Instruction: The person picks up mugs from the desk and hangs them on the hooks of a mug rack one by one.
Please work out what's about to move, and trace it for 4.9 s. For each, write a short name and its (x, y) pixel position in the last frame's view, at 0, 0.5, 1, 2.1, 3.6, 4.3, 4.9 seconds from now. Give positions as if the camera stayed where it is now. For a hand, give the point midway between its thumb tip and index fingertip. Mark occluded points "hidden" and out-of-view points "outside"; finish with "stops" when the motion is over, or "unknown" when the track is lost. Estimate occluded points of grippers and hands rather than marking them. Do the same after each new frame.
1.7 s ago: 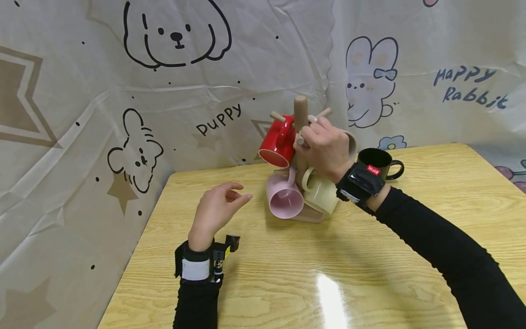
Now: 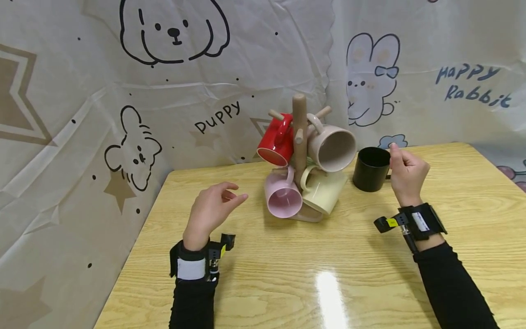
black mug: (372, 169) (372, 169) (374, 170) (361, 200) (305, 216) (299, 221) (296, 212)
left hand: (238, 192) (239, 192) (242, 194) (241, 194) (279, 181) (300, 198) (288, 184)
right hand: (383, 159) (385, 153) (389, 166) (382, 184) (326, 196) (320, 198) (329, 190)

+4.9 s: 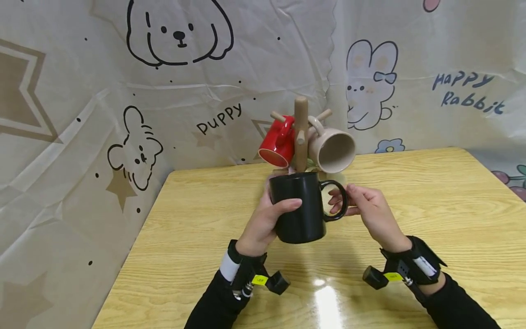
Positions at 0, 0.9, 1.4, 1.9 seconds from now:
black mug: (298, 207) (283, 169) (293, 170) (293, 168)
left hand: (288, 184) (270, 157) (275, 162) (276, 163)

